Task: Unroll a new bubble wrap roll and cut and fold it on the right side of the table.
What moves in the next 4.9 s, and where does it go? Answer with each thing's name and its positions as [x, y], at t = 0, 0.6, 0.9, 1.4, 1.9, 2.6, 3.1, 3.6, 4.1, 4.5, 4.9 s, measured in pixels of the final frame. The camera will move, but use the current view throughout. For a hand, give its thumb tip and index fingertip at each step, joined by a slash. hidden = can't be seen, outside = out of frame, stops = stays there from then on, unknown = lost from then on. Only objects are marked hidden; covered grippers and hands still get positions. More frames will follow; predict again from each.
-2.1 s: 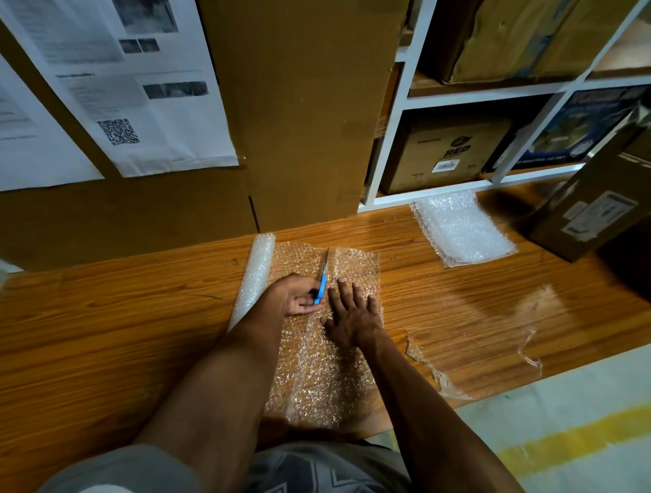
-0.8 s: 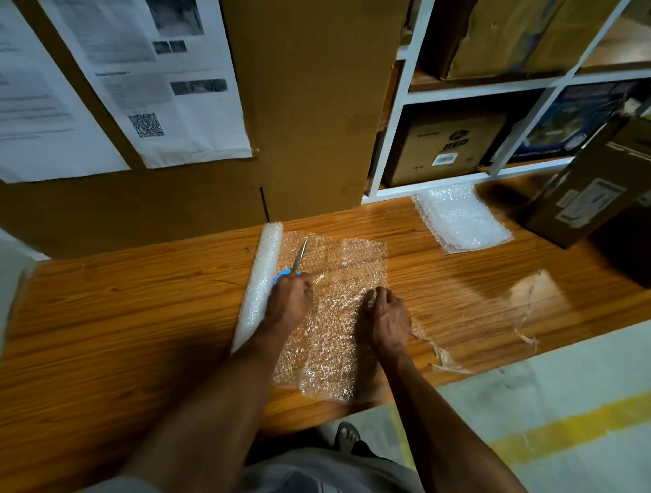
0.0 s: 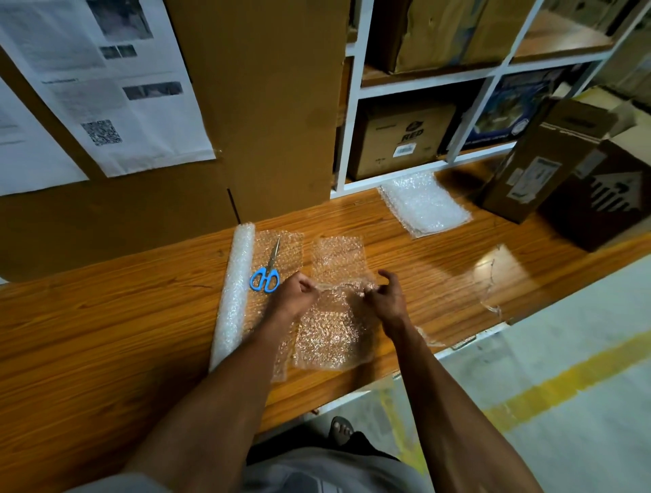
cut bubble wrap sheet: [336, 303] [335, 290] [335, 251] [351, 213] [366, 218] [374, 197] [411, 195] [429, 200] [424, 205] stops
left hand: [319, 290]/[314, 287] [318, 261]/[319, 250] [325, 229]/[320, 218] [324, 180]/[321, 184] [352, 189]/[338, 187] [355, 164]/[326, 163] [394, 182]/[371, 173] [415, 190]/[394, 181] [409, 191]/[397, 187] [422, 192]/[417, 177] [414, 193]/[405, 177]
right hand: [365, 292]/[378, 275] [371, 266]/[370, 253] [374, 226]/[375, 221] [387, 181]/[386, 189] [405, 176]/[397, 182] [400, 199]/[396, 192] [434, 192]/[433, 188] [455, 187]/[456, 183] [449, 193]/[453, 187] [427, 201]/[427, 185] [429, 195]/[436, 183]

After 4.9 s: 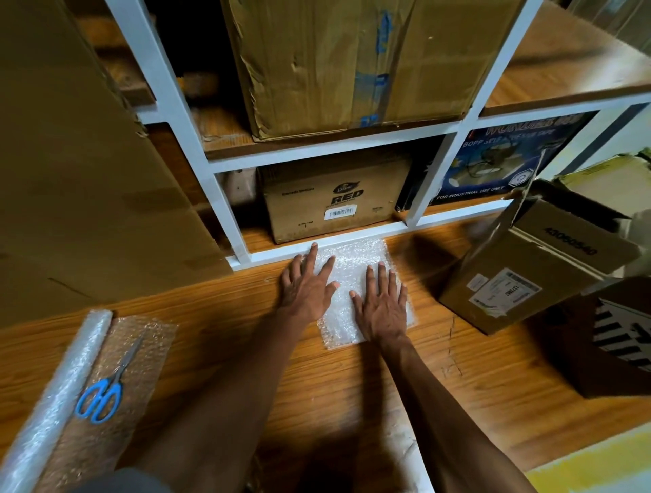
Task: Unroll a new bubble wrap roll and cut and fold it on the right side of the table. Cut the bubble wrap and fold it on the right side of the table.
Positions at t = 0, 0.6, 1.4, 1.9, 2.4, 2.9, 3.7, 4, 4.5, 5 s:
blue-handled scissors: [110, 384] [110, 384] [106, 390] [105, 410] [81, 394] [63, 398] [46, 408] [80, 434] [45, 468] outside
bubble wrap roll: [57, 398] [57, 398] [57, 398] [57, 398] [30, 404] [50, 431] [59, 411] [63, 402] stops
left hand: [337, 281]/[331, 254] [249, 323]/[251, 313] [73, 446]/[83, 437] [65, 442]/[60, 418] [47, 429]/[46, 408] [11, 444]/[22, 414] outside [38, 481]/[44, 457] outside outside
right hand: [355, 289]/[373, 265] [291, 346]/[295, 323] [116, 452]/[149, 416] [109, 449]/[132, 440] [112, 443]/[107, 439] [163, 448]/[165, 430] [168, 462]/[183, 430] [161, 483]/[176, 447] outside outside

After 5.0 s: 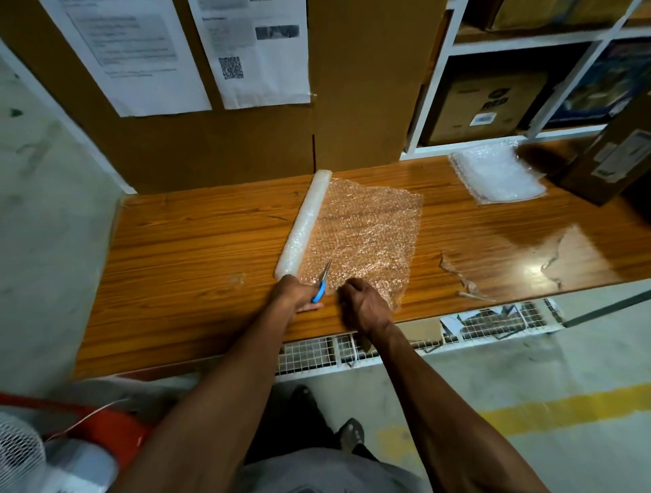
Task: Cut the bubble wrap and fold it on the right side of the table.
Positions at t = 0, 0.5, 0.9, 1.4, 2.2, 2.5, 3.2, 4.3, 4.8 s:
blue-handled scissors: [321, 284] [316, 305] [307, 308] [305, 313] [313, 314] [318, 311] [325, 311] [334, 304] [339, 300]
left hand: [327, 294]/[315, 291] [327, 308]/[322, 317] [313, 312]/[314, 325] [306, 314]/[306, 333] [319, 317]/[315, 335] [325, 316]/[321, 333] [331, 320]/[328, 328] [337, 314]/[333, 317] [343, 310]/[344, 314]
right hand: [347, 308]/[344, 294] [346, 302]/[343, 299] [346, 291]/[348, 296] [354, 293]/[356, 284] [348, 307]/[339, 286] [345, 292]/[348, 296] [348, 290]/[339, 302] [347, 298]/[360, 275] [346, 302]/[360, 277]

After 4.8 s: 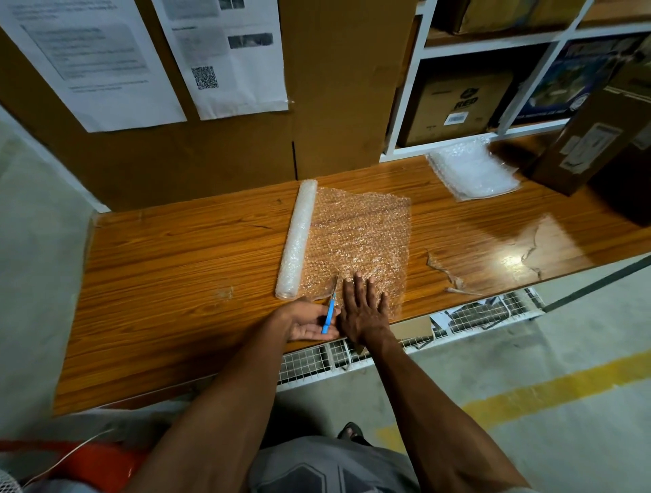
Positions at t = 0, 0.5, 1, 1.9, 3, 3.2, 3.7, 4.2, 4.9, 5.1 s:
blue-handled scissors: [332, 305] [335, 297] [339, 288] [347, 273] [351, 261] [354, 257] [355, 252] [361, 241] stops
left hand: [337, 315]/[337, 319] [337, 308]/[336, 312] [343, 294]/[345, 299] [352, 278]/[354, 283] [352, 266]/[358, 267] [352, 265]/[357, 268] [354, 262]/[358, 265] [359, 251]/[364, 254] [361, 250]/[363, 252] [364, 244]/[363, 253]
right hand: [339, 307]/[350, 280] [347, 300]/[354, 276] [347, 302]/[358, 274] [347, 305]/[366, 268] [350, 292]/[369, 251] [350, 291]/[374, 247] [356, 294]/[375, 241] [355, 296]/[374, 242] [364, 250]/[375, 228] [362, 252]/[371, 229]

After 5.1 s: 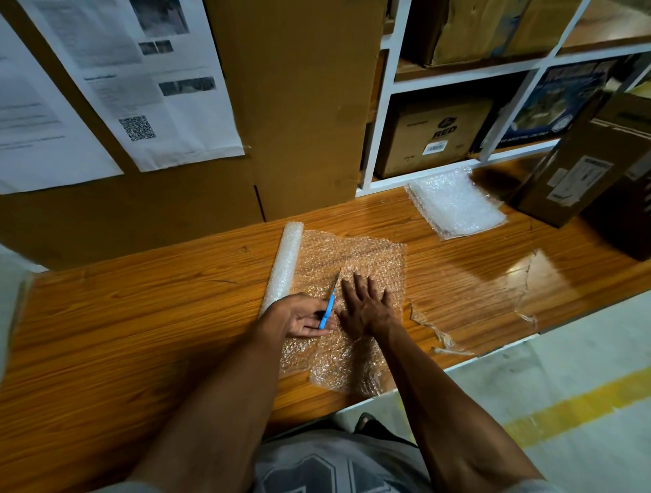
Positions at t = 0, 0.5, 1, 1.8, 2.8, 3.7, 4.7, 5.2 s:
blue-handled scissors: [331, 303] [334, 286] [336, 269] [338, 250] [347, 232] [319, 247] [336, 284] [336, 284]
left hand: [337, 305]/[337, 313] [334, 307]/[338, 309] [339, 288]/[341, 293] [337, 280]/[344, 282] [344, 266]/[349, 268] [311, 269]/[303, 264] [358, 326]/[359, 318] [362, 319]/[361, 314]
right hand: [336, 309]/[347, 279] [334, 314]/[351, 274] [333, 316]/[357, 266] [339, 295]/[355, 255] [339, 301]/[359, 251] [343, 295]/[364, 262] [399, 312]/[402, 309] [404, 308]/[409, 298]

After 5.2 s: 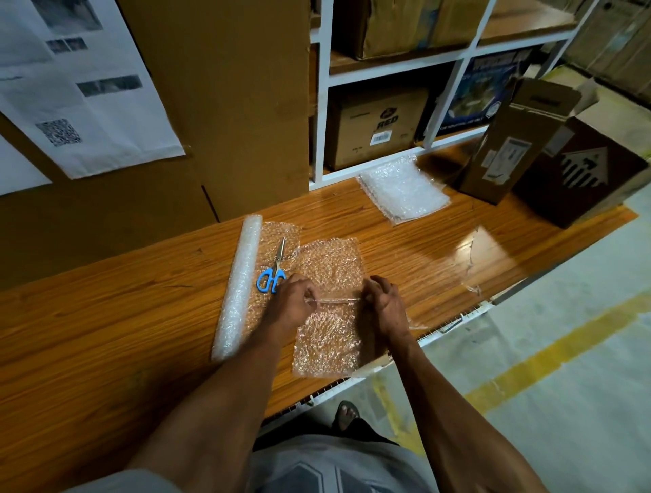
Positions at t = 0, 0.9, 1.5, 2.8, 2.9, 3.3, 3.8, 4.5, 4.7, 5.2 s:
cut bubble wrap sheet: [329, 305] [333, 245] [336, 255] [334, 280] [335, 280] [336, 281] [336, 266] [327, 256] [324, 260] [319, 241]
left hand: [321, 307]/[318, 302] [320, 218]/[301, 226] [325, 245]/[301, 233] [302, 297]/[302, 288] [302, 299]/[301, 287] [300, 302]/[302, 285] [305, 281]/[304, 264] [308, 236]/[308, 214] [311, 237]/[307, 231] [304, 219]/[298, 217]
right hand: [359, 292]/[363, 282] [358, 229]/[355, 234] [359, 258]/[366, 267] [363, 305]/[366, 311] [358, 309]/[362, 313] [361, 311]/[371, 313] [318, 313]/[337, 276] [343, 243]/[343, 241] [339, 239]/[340, 233] [322, 262]/[329, 257]

